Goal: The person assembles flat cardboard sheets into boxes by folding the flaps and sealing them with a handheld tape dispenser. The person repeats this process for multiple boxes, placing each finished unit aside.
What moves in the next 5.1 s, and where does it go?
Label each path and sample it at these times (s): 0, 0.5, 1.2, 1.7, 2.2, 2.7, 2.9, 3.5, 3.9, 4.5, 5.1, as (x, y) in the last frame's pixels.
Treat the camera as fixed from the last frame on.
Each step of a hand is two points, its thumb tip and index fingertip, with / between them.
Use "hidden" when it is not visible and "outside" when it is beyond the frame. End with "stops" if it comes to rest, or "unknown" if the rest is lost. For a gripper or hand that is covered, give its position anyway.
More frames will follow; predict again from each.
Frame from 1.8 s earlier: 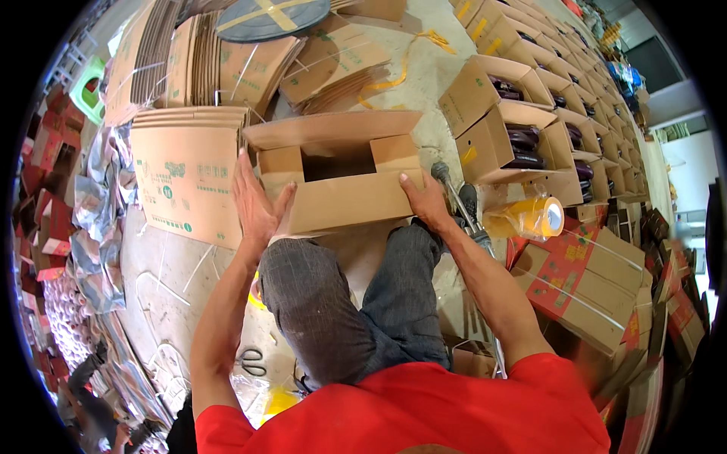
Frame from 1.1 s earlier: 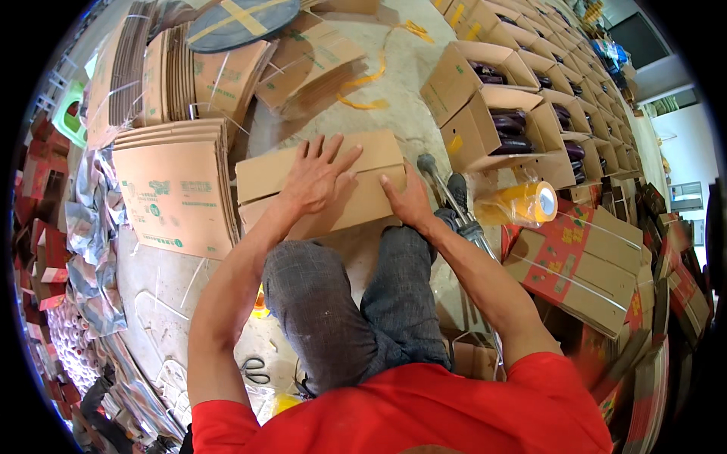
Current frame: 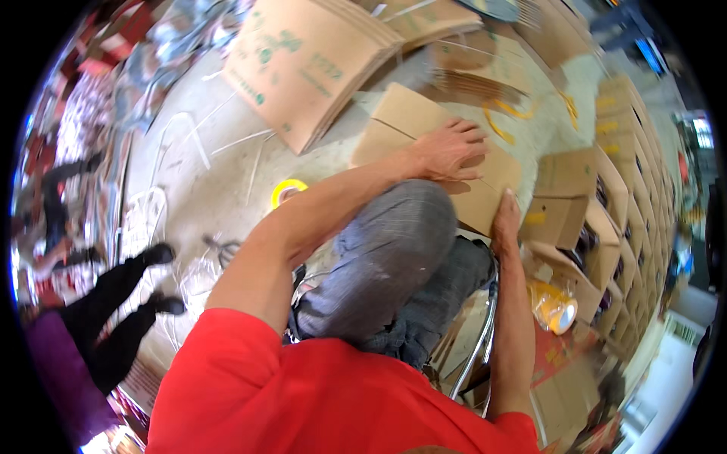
brown cardboard box with green print: (437, 157) (441, 155) (433, 145) (421, 154) (415, 153) (431, 165) stops
blue and orange tape dispenser: (289, 193) (304, 197) (303, 155) (474, 139) (490, 152) (494, 153) (494, 153) (499, 155) (511, 165) (494, 161) (492, 165)
left hand: (476, 170)/(489, 146) (306, 210)/(301, 191) (310, 178)/(294, 149) (456, 159)/(473, 118) (470, 164)/(496, 129) (477, 168)/(500, 133) (479, 169)/(501, 134) (483, 168)/(508, 134) (480, 169)/(523, 153) (475, 164)/(501, 153) (482, 167)/(495, 158)
right hand: (508, 187)/(494, 186) (514, 188)/(501, 189) (505, 176)/(494, 178) (494, 167)/(487, 164) (491, 167)/(494, 168) (522, 166)/(504, 171) (521, 165)/(504, 169) (515, 161)/(499, 166) (532, 183)/(522, 191) (540, 210)/(532, 220) (482, 194)/(475, 202)

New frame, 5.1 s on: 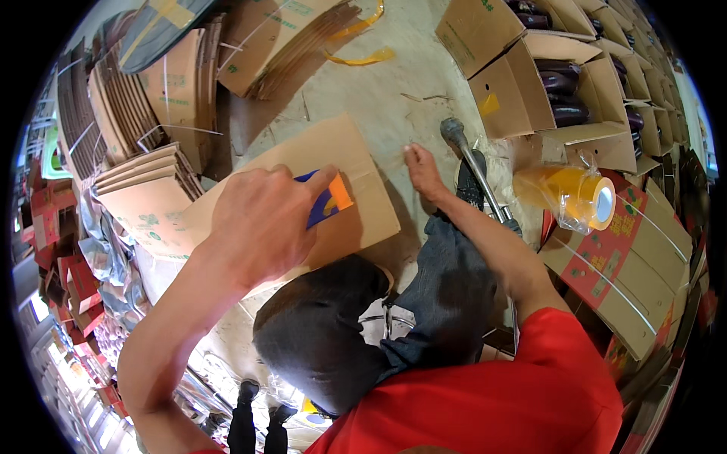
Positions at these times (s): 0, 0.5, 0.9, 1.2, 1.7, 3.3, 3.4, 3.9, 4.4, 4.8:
brown cardboard box with green print: (324, 216) (317, 187) (337, 165) (312, 179) (255, 218) (269, 216) (294, 199) (353, 178) (368, 170) (372, 157)
blue and orange tape dispenser: (325, 195) (329, 191) (330, 190) (331, 188) (274, 216) (193, 270) (209, 270) (264, 239) (260, 228) (259, 246)
left hand: (316, 213)/(326, 174) (302, 227)/(330, 169) (300, 226)/(330, 168) (304, 222)/(332, 168) (325, 209)/(320, 201) (197, 274)/(198, 245) (217, 278)/(210, 246) (274, 247)/(267, 221) (285, 234)/(290, 220) (282, 249)/(276, 225)
right hand: (406, 146)/(409, 158) (372, 159)/(374, 165) (367, 121)/(347, 112) (365, 133)/(362, 129) (381, 151)/(378, 161) (368, 138)/(380, 144) (392, 127)/(400, 134) (452, 109)/(447, 116) (460, 110)/(455, 115) (489, 101)/(479, 104)

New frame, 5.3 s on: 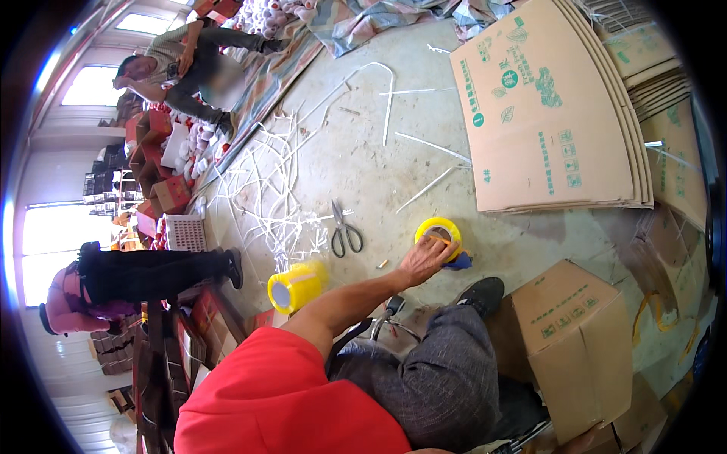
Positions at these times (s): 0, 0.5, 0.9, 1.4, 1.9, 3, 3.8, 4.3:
brown cardboard box with green print: (568, 346) (571, 372) (572, 356) (580, 349) (566, 374) hidden hidden hidden
brown cardboard box with green print: (540, 113) (540, 113) (540, 113) (540, 113) (540, 113) (540, 113) (525, 127) (605, 115)
left hand: (437, 260)/(456, 241) (593, 371)/(629, 346) (601, 368)/(629, 346) (607, 272)/(611, 259) (557, 291)/(561, 287) (571, 298)/(601, 271) (554, 190)/(580, 168) unknown
right hand: (598, 423)/(594, 414) (599, 412)/(586, 404) (598, 409)/(589, 398) (603, 416)/(595, 406) (597, 436)/(596, 424) (539, 409)/(538, 395) (539, 397)/(535, 388) (549, 386)/(549, 380)

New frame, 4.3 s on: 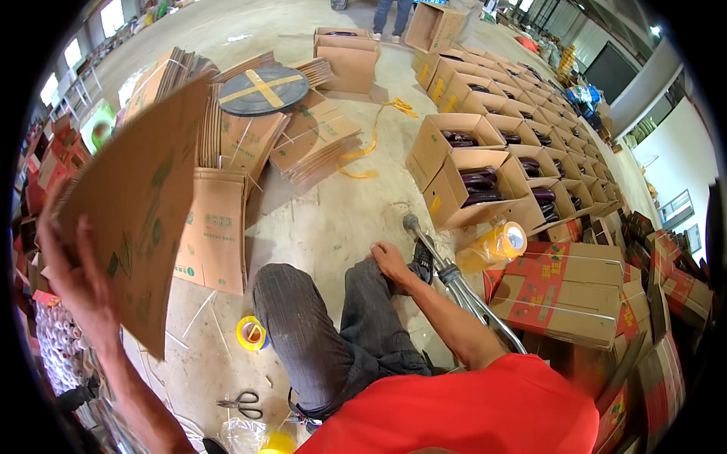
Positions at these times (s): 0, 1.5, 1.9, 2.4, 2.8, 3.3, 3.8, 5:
brown cardboard box with green print: (136, 210) (340, 234) (338, 243) (340, 246) (338, 228) (322, 208) (326, 203) (311, 218)
left hand: (78, 220)/(64, 185) (250, 210)/(241, 208) (255, 218)/(237, 215) (259, 237)/(253, 234) (267, 221)/(262, 219) (271, 192)/(270, 190) (329, 234)/(320, 232) (275, 234)/(253, 218)
right hand: (371, 246)/(371, 247) (433, 213)/(437, 212) (433, 224)/(441, 216) (428, 217)/(430, 215) (415, 206)/(412, 207) (372, 204)/(378, 187) (367, 203)/(362, 197) (367, 209)/(369, 213)

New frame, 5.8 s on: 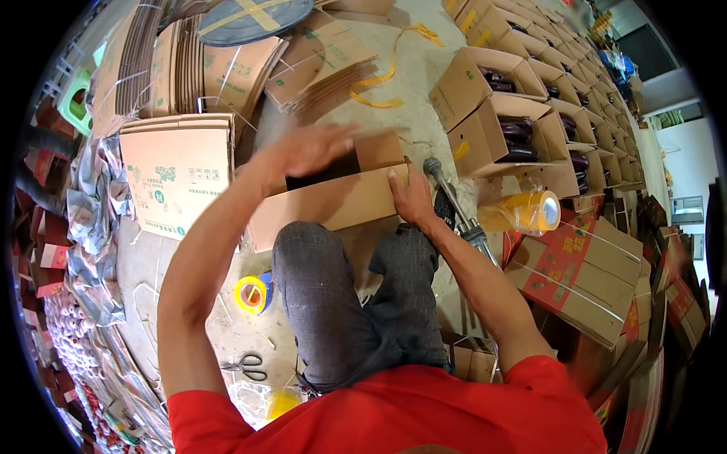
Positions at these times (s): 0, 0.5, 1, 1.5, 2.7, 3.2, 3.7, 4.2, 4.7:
blue and orange tape dispenser: (254, 293) (254, 293) (254, 293) (254, 293) (202, 257) (318, 158) (325, 158) (337, 156) (339, 156)
brown cardboard box with green print: (327, 191) (326, 183) (325, 183) (323, 172) (300, 181) (295, 202) (298, 196) stops
left hand: (350, 152)/(357, 133) (348, 173)/(358, 146) (351, 187)/(357, 150) (291, 178)/(276, 154) (216, 272)/(186, 254) (321, 180)/(314, 139) (327, 180)/(324, 134) (334, 178)/(334, 134) (338, 178)/(339, 132)
right hand: (392, 172)/(399, 158) (392, 174)/(399, 153) (392, 173)/(396, 158) (396, 148)/(391, 159) (370, 147)/(369, 153) (360, 154)/(361, 155) (373, 138)/(370, 143) (373, 134)/(362, 154) (371, 139)/(361, 154)

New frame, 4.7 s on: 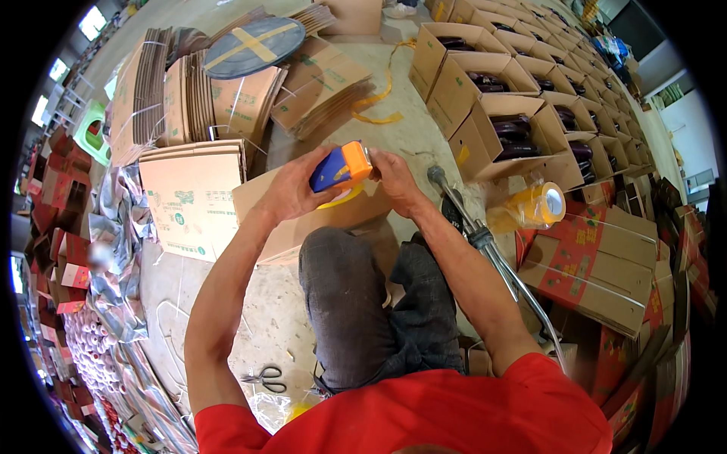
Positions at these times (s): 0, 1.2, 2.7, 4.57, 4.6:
blue and orange tape dispenser: (341, 171) (323, 174) (307, 99) (344, 169) (345, 168)
left hand: (341, 191)/(338, 149) (311, 191)/(327, 157) (301, 121)/(328, 71) (330, 189)/(348, 151) (330, 188)/(348, 151)
right hand: (369, 153)/(362, 168) (442, 150)/(443, 162) (385, 158)/(387, 172) (433, 162)/(434, 174) (432, 163)/(433, 175)

